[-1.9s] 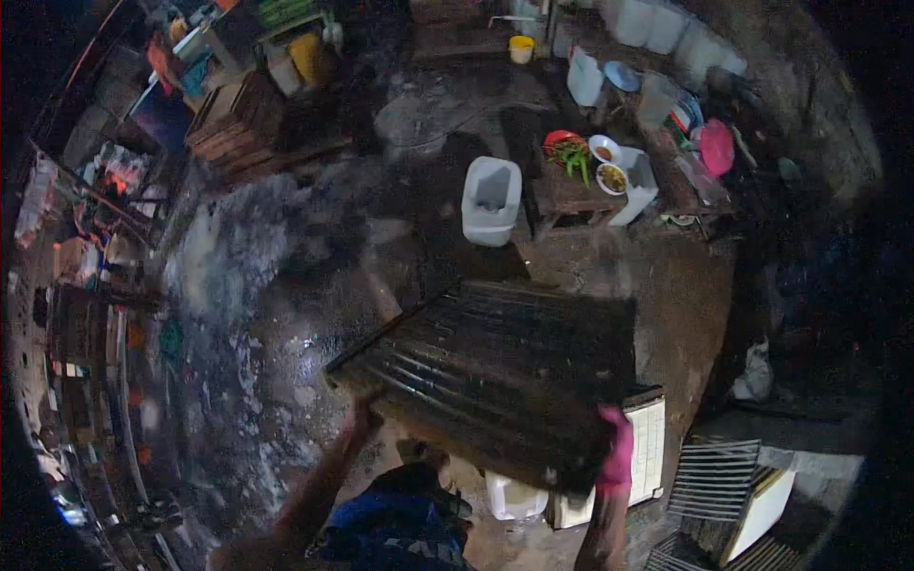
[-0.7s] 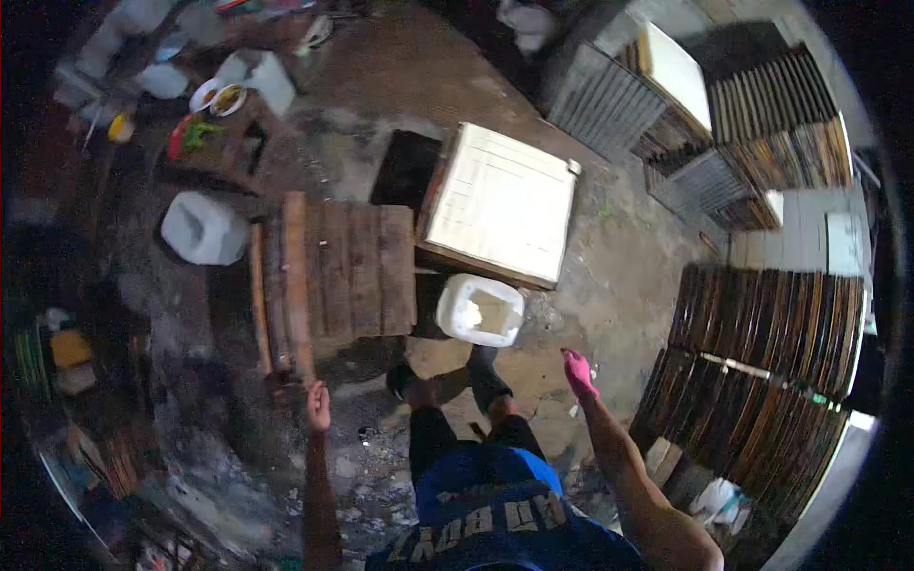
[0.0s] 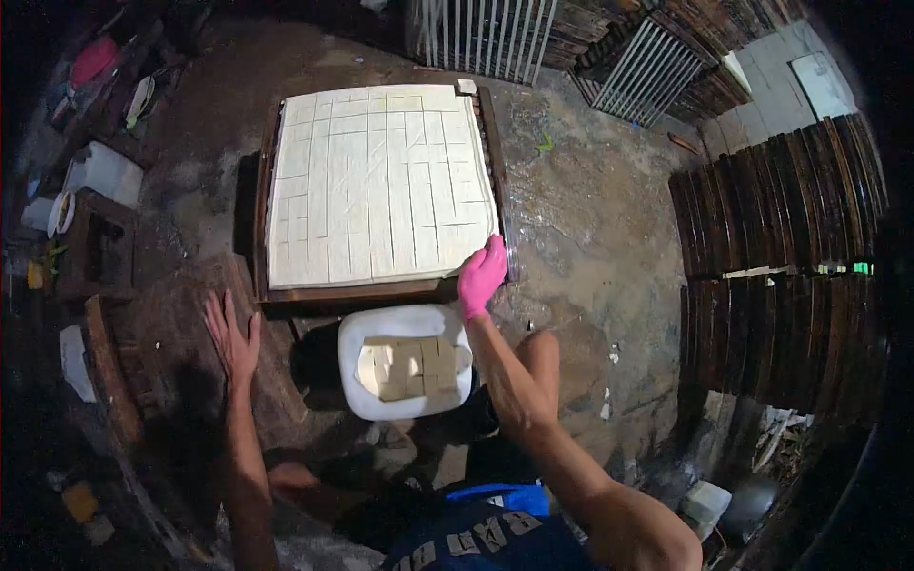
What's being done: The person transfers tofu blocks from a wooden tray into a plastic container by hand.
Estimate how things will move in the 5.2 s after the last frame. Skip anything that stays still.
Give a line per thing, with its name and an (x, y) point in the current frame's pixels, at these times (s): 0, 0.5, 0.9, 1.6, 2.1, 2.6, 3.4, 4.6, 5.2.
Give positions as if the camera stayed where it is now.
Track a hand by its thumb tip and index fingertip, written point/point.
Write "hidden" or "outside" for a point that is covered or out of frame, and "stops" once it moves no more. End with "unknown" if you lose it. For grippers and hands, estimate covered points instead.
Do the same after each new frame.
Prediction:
bunch of white tofu blocks: (466, 251) (466, 251) (470, 254) (462, 241) (449, 335) (408, 362) hidden hidden hidden
bunch of white tofu blocks: hidden hidden hidden hidden (408, 245) (408, 245) (408, 245) (392, 245) (421, 365)
right hand: (482, 248)/(493, 237) (493, 230)/(498, 228) (487, 251)/(483, 243) (494, 210)/(468, 215) (486, 287)/(436, 304) (400, 353)/(398, 345) (393, 351)/(397, 347) (425, 222)/(396, 225) (460, 304)/(414, 321)

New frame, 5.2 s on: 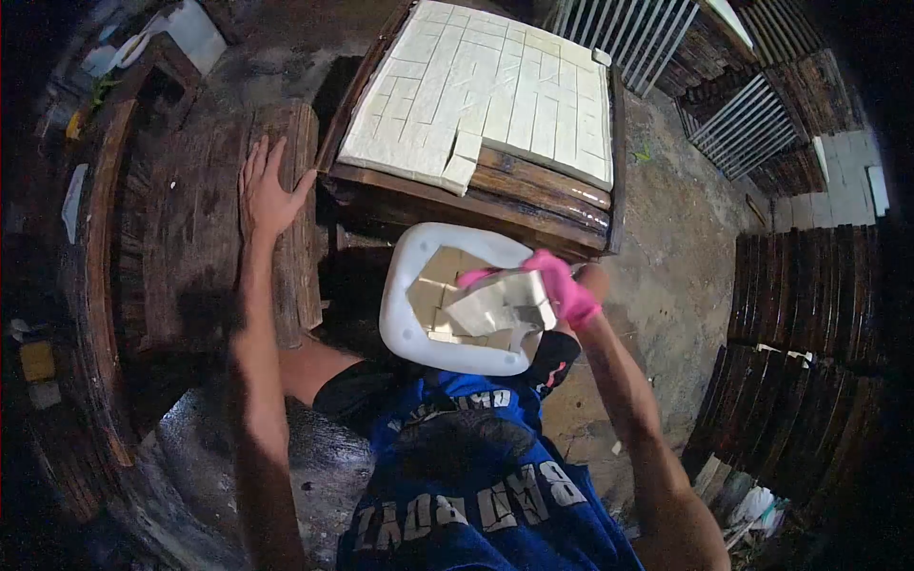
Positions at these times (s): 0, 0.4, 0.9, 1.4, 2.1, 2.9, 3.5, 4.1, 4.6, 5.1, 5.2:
bunch of white tofu blocks: (500, 304) (450, 299) (451, 296) hidden hidden hidden hidden hidden hidden hidden hidden
bunch of white tofu blocks: (461, 163) (461, 163) (461, 163) (461, 163) (461, 163) (461, 163) (461, 163) (461, 163) (452, 159) (442, 156) (439, 160)
right hand: (578, 239)/(514, 244) (475, 272)/(490, 262) (479, 263)/(494, 261) (471, 266)/(484, 269) (433, 250)/(446, 250) (432, 246)/(427, 247) (437, 277)/(441, 268) (445, 286)/(449, 277) (457, 161)/(481, 152) (432, 141)/(423, 137) (443, 157)/(435, 144)

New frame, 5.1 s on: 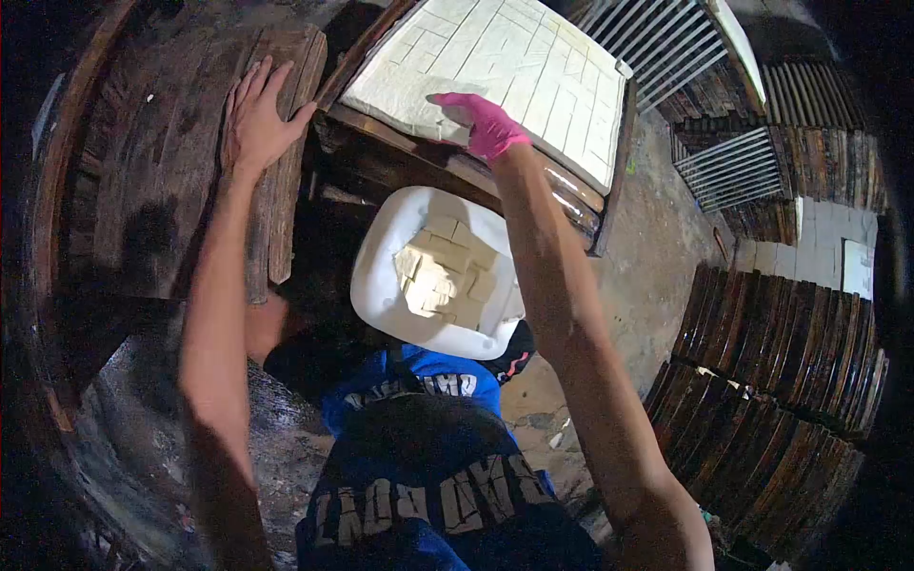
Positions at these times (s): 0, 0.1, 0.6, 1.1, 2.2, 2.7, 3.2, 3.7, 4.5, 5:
bunch of white tofu blocks: (454, 121) (451, 125) (456, 278) hidden hidden hidden hidden hidden hidden hidden
right hand: (451, 103)/(439, 96) (459, 122)/(452, 107) (449, 294)/(454, 267) (473, 250)/(483, 250) (493, 246)/(502, 243) (481, 264)/(487, 262) (488, 262)/(488, 262) (466, 277)/(483, 280) (488, 273)/(492, 254) (532, 235)/(527, 231)

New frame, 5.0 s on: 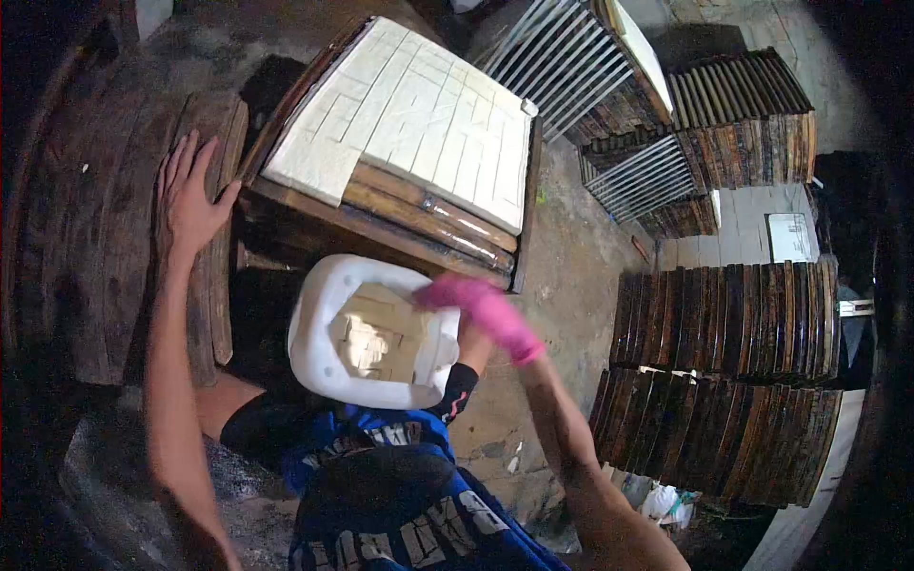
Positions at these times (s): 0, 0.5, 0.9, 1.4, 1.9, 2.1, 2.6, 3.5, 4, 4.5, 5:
bunch of white tofu blocks: (497, 203) (497, 203) (502, 199) (496, 295) (378, 323) (384, 324) (402, 351) hidden hidden hidden hidden
bunch of white tofu blocks: hidden hidden hidden (444, 173) (444, 173) (444, 173) (444, 173) (444, 173) (444, 168) (467, 269) (330, 341)
right hand: (452, 287)/(446, 283) (513, 201)/(506, 199) (527, 181)/(501, 172) (549, 263)/(489, 248) (364, 326)/(372, 308) (368, 324)/(382, 311) (375, 328)/(393, 325) (498, 196)/(490, 188) (486, 156)/(455, 154) (513, 244)/(473, 239) (324, 313)/(328, 309)

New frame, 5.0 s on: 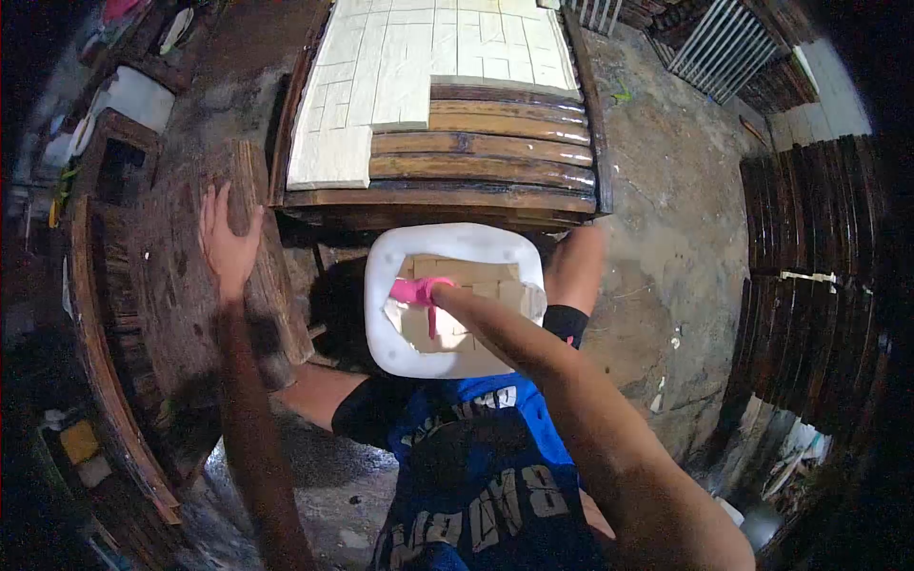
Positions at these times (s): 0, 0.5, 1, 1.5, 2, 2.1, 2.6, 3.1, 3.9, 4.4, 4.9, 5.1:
bunch of white tofu blocks: (401, 103) (401, 103) (401, 103) (378, 96) (505, 243) (482, 285) (448, 315) (419, 324) hidden hidden hidden hidden
bunch of white tofu blocks: (337, 157) (337, 157) (337, 157) (337, 157) (337, 157) (337, 157) (337, 157) (337, 157) (493, 153) (462, 150) (504, 198) (525, 283)
left hand: (256, 207)/(226, 181) (255, 208)/(225, 184) (251, 210)/(218, 184) (252, 209)/(219, 185) (254, 206)/(223, 181) (255, 206)/(222, 181) (255, 207)/(224, 182) (252, 209)/(222, 182) (275, 199)/(248, 170) (448, 193)/(435, 122) (466, 246)/(469, 145) (369, 271)/(324, 180)
right hand: (397, 290)/(406, 283) (396, 297)/(400, 291) (415, 99)/(434, 82) (406, 71)/(377, 71) (562, 190)/(494, 195) (529, 242)/(489, 237) (444, 295)/(451, 290) (363, 277)/(376, 271) (430, 185)/(427, 153) (500, 123)/(477, 127) (540, 150)/(484, 151) (570, 246)/(501, 233)

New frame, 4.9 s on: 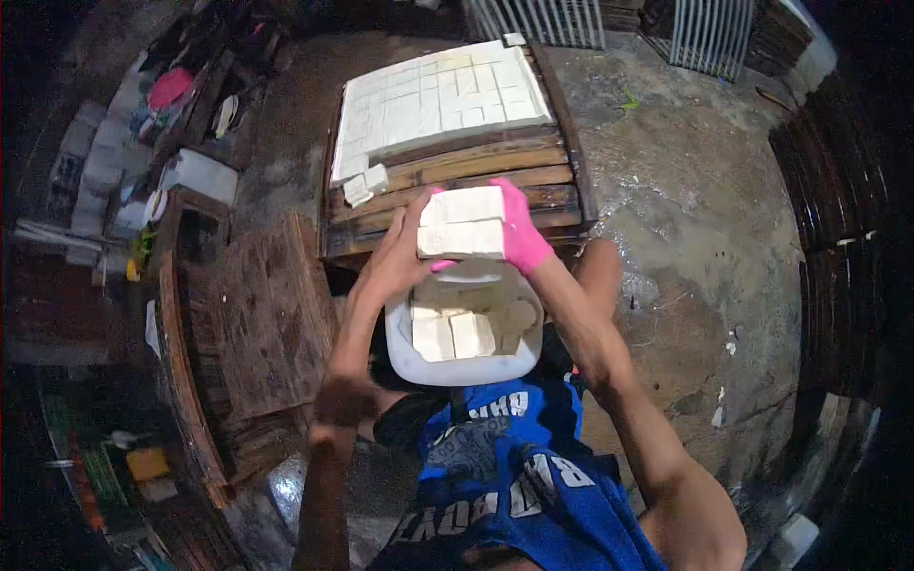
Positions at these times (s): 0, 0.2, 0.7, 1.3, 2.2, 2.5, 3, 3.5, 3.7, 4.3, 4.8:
bunch of white tofu blocks: (463, 224) (473, 286) (436, 308) hidden hidden hidden hidden hidden hidden hidden hidden
small white tofu pieces: (366, 184) (366, 184) (366, 184) (366, 184) (364, 195) (424, 186) (469, 300) hidden hidden hidden hidden
left hand: (443, 268)/(426, 190) (367, 291)/(330, 232) (326, 277)/(289, 252) (326, 278)/(294, 257) (311, 282)/(293, 261) stops
right hand: (493, 179)/(450, 191) (511, 251)/(459, 252) (457, 267)/(435, 273) (474, 297)/(477, 289) (371, 206)/(356, 195) (421, 195)/(405, 189) (468, 310)/(460, 303) (486, 302)/(484, 300) (481, 311)/(488, 307) (521, 93)/(528, 89) (527, 116)/(515, 98)

